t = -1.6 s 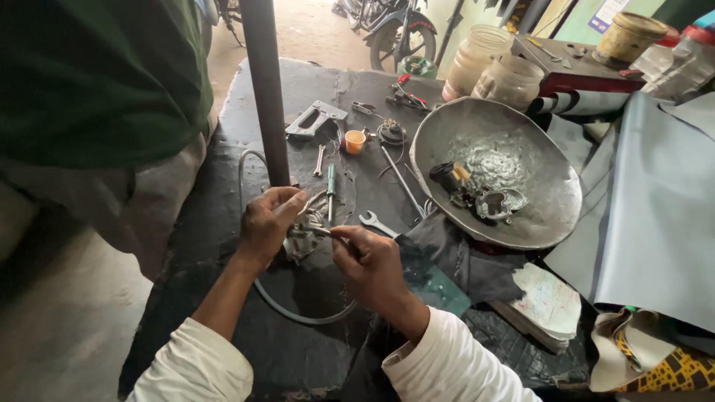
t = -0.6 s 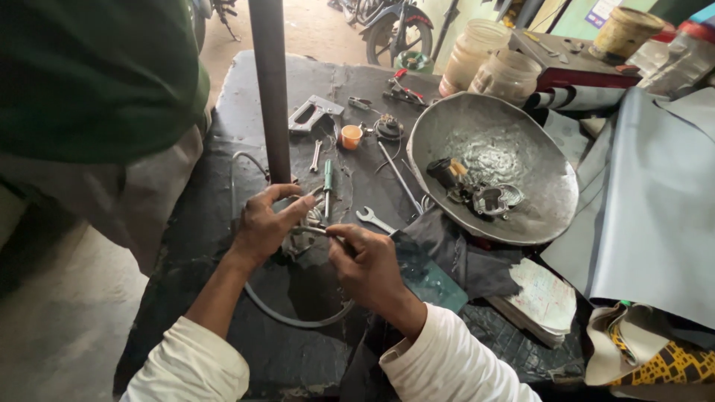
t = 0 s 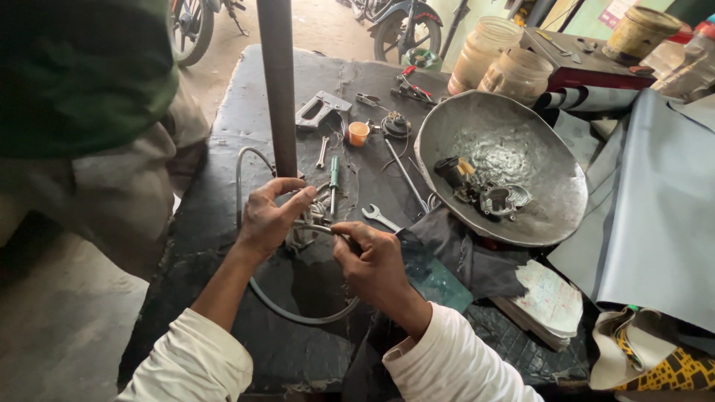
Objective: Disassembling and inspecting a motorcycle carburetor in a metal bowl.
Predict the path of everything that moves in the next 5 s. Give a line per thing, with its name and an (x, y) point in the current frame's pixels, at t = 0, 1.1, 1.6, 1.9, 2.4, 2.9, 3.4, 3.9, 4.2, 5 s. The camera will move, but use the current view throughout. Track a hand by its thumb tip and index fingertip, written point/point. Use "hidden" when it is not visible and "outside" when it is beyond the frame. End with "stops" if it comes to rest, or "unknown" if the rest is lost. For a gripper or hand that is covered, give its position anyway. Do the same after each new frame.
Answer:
metal carburetor body: (304, 226) (299, 223) (303, 217) (303, 215) (289, 211) (286, 218) (287, 219) (293, 231) (302, 235) (296, 219)
grey air hose: (279, 312) (281, 316) (289, 307) (289, 305) (290, 304) (289, 303) (289, 306) stops
left hand: (311, 192)/(305, 188) (270, 168)/(301, 183) (285, 179)/(301, 180) (280, 179)/(299, 176) (238, 168)/(280, 176) (239, 165)/(283, 172) (276, 181)/(286, 168) (273, 184)/(304, 176) (273, 181)/(309, 206) (280, 179)/(291, 187)
right hand: (335, 239)/(332, 227) (330, 244)/(327, 231) (354, 227)/(352, 219) (355, 228)/(353, 221) (351, 230)/(349, 220) (354, 228)/(352, 219) (358, 227)/(353, 219) (350, 232)/(344, 216) (340, 236)/(345, 228) (345, 237)/(343, 219)

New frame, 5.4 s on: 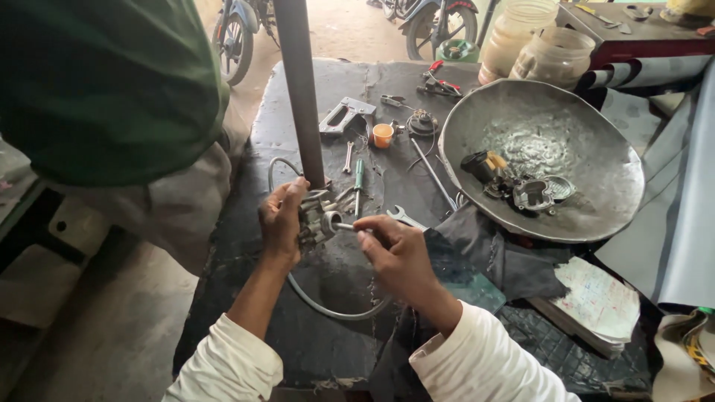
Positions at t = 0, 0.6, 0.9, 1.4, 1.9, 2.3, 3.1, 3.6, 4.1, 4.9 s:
metal carburetor body: (318, 220) (312, 217) (307, 217) (309, 216) (309, 217) (305, 215) (299, 214) stops
left hand: (298, 182)/(310, 184) (291, 182)/(304, 181) (285, 183)/(301, 173) (286, 182)/(298, 176) (286, 182)/(295, 177) (283, 181)/(292, 173) (274, 181)/(284, 176) stops
right hand: (360, 237)/(356, 228) (363, 235)/(361, 226) (366, 233)/(365, 225) (360, 244)/(358, 233) (356, 253)/(354, 239) (360, 254)/(359, 238) (352, 259)/(351, 244) stops

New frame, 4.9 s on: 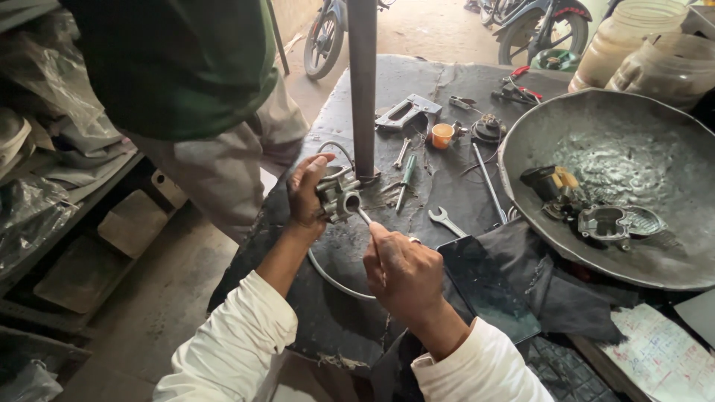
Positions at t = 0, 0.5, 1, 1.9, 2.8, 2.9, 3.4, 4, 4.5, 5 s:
metal carburetor body: (337, 194) (340, 195) (340, 196) (345, 194) (356, 208) (360, 210) (392, 200) (371, 189) (371, 191) (374, 197)
grey air hose: (332, 283) (332, 281) (333, 282) (336, 282) (345, 294) (346, 295) (350, 291) (341, 288) stops
left hand: (321, 160)/(332, 156) (322, 160)/(333, 156) (323, 161)/(334, 158) (327, 163)/(337, 160) (337, 174)/(357, 175) (346, 173)/(363, 179) (393, 194)/(395, 178) (361, 178)/(371, 164) (362, 180)/(373, 166) (367, 176)/(374, 172)
right hand: (371, 241)/(372, 223) (371, 241)/(373, 223) (374, 237)/(377, 222) (391, 232)/(394, 217) (373, 242)/(383, 210) (371, 239)/(386, 210) (393, 228)/(410, 210) (397, 228)/(401, 215) (400, 226)/(405, 214) (403, 227)/(408, 216)

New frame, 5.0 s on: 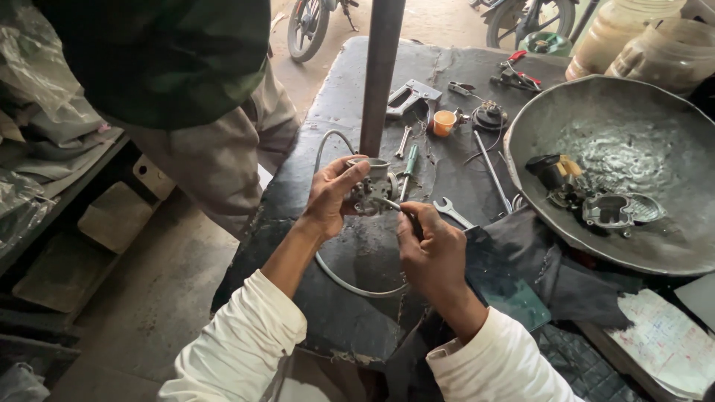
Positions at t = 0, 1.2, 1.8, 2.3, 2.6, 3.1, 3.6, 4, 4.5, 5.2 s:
metal carburetor body: (370, 185) (368, 189) (371, 193) (373, 195) (372, 196) (372, 197) (373, 199) (377, 195) (389, 183) (392, 186)
left hand: (363, 164)/(369, 160) (357, 162)/(371, 161) (364, 167)/(374, 163) (360, 159)/(376, 168) (359, 160)/(375, 168) (359, 161)/(377, 169) (361, 163)/(372, 171) (365, 167)/(375, 162) (388, 206)/(366, 141) (393, 207)/(388, 171)
right hand: (402, 217)/(406, 205) (404, 214)/(409, 202) (401, 215)/(406, 203) (398, 215)/(402, 203) (400, 215)/(406, 203) (396, 216)/(401, 205) (396, 218)/(400, 206) (407, 211)/(410, 200) (435, 197)/(427, 186) (419, 208)/(422, 197)

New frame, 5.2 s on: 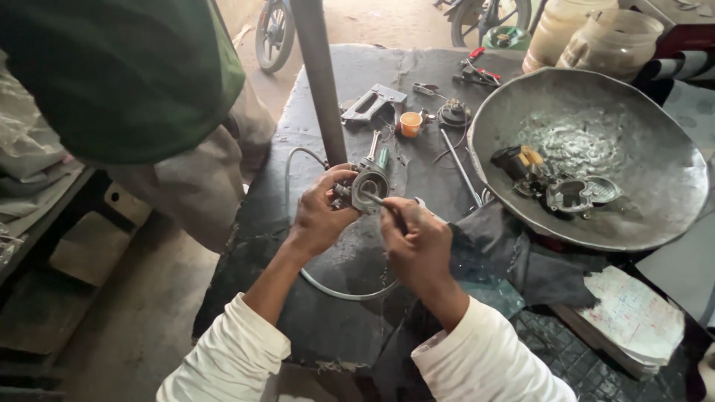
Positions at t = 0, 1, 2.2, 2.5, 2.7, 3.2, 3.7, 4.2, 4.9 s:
grey air hose: (326, 290) (330, 298) (328, 305) (338, 296) (337, 294) (333, 299) (330, 300) (332, 304) (328, 306)
left hand: (364, 210)/(356, 175) (362, 210)/(344, 154) (360, 214)/(350, 174) (359, 216)/(337, 183) (360, 212)/(349, 183) (367, 217)/(345, 166) (357, 208)/(319, 149) (359, 207)/(326, 152) (390, 225)/(356, 158)
right hand: (386, 210)/(388, 198) (394, 206)/(393, 198) (385, 213)/(382, 204) (382, 223)/(384, 209) (382, 224)/(384, 211) (389, 207)/(386, 198) (391, 204)/(387, 197) stops

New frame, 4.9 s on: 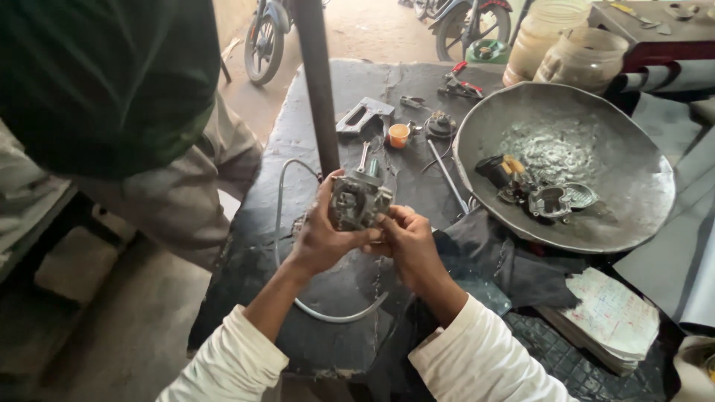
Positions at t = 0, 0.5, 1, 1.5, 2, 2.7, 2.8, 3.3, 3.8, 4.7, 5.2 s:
metal carburetor body: (360, 203) (353, 194) (350, 197) (365, 213) (346, 206) (345, 203) (346, 202) (349, 202) (343, 198) (342, 192) (345, 202)
grey air hose: (317, 316) (321, 312) (326, 305) (327, 305) (321, 298) (306, 299) (305, 299) (304, 298) (306, 299) (313, 297) (319, 295)
left hand: (376, 235)/(343, 170) (359, 222)/(337, 185) (357, 224)/(333, 188) (358, 223)/(350, 208) (337, 214)/(343, 189) (346, 213)/(350, 192) (346, 213)/(351, 195) (350, 215)/(353, 197) (351, 216)/(343, 176) (348, 219)/(338, 168) (351, 226)/(337, 167)
right hand: (381, 213)/(372, 212) (385, 219)/(383, 206) (390, 218)/(389, 207) (384, 222)/(382, 211) (386, 219)/(386, 211) (380, 214)/(380, 205) (380, 214)/(380, 205) (378, 214)/(378, 204) (380, 214)/(381, 205) stops

